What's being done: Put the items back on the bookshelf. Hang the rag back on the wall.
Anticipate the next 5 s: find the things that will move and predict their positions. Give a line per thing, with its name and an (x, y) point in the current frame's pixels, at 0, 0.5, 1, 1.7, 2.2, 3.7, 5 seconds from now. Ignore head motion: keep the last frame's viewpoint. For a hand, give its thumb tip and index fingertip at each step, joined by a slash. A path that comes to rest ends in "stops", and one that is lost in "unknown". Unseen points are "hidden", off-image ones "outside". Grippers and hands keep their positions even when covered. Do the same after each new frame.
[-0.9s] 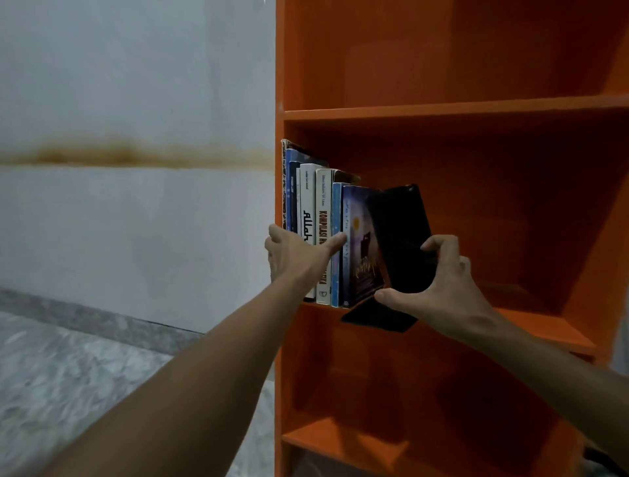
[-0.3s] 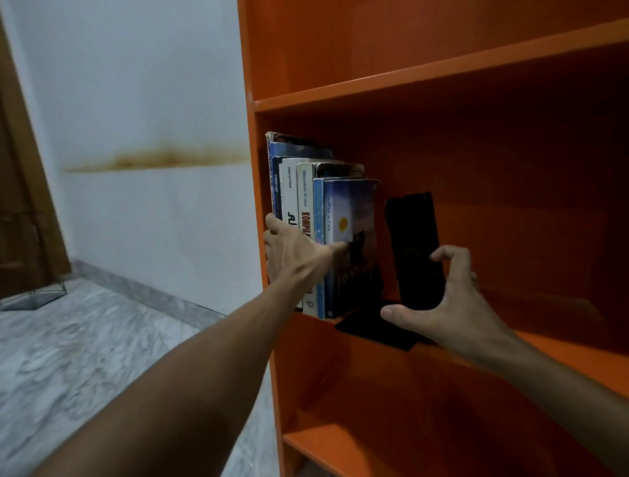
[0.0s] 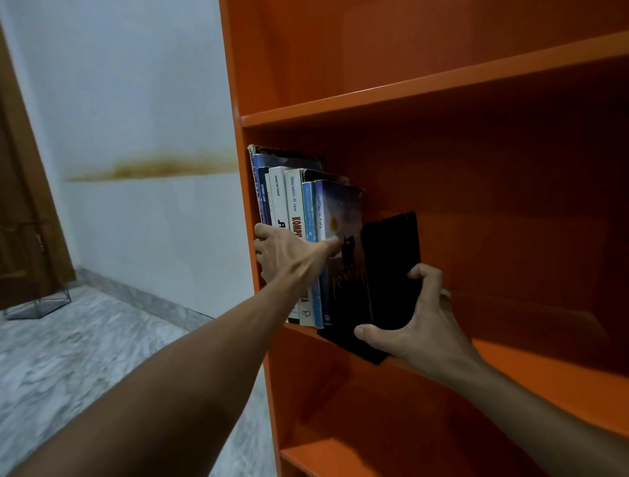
black metal bookend: (390, 280) (344, 271) (326, 265) (326, 266) (304, 269) hidden hidden
left hand: (341, 235)/(269, 226) (329, 234)/(266, 226) (321, 226)/(248, 224) (318, 246)/(244, 221) (288, 350)/(266, 301) outside outside
right hand: (358, 328)/(405, 274) (314, 332)/(351, 272) (280, 338)/(339, 258) (274, 332)/(341, 267) (312, 388)/(355, 343) outside outside

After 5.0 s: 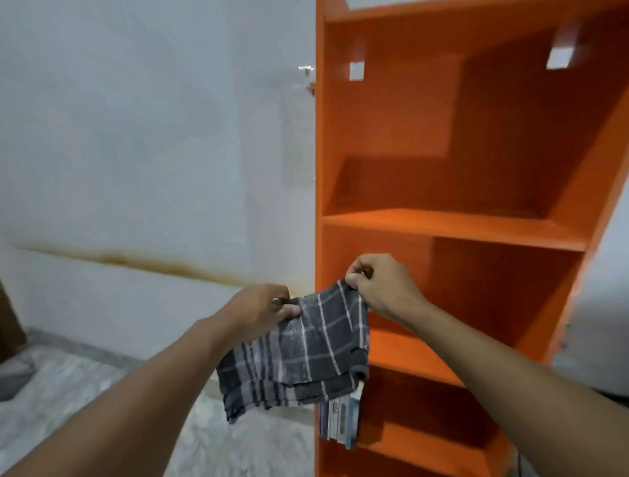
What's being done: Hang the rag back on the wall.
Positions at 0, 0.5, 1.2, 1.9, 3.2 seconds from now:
dark plaid rag: (303, 352) (226, 151) (240, 113) (296, 103) (302, 137)
left hand: (301, 307)/(286, 309) (169, 119)/(165, 122) (201, 50)/(202, 69) (285, 75)/(286, 80) (293, 114)/(296, 111)
right hand: (349, 277)/(347, 282) (266, 87)/(270, 105) (255, 96)/(260, 97) (312, 76)/(308, 74) (325, 101)/(319, 104)

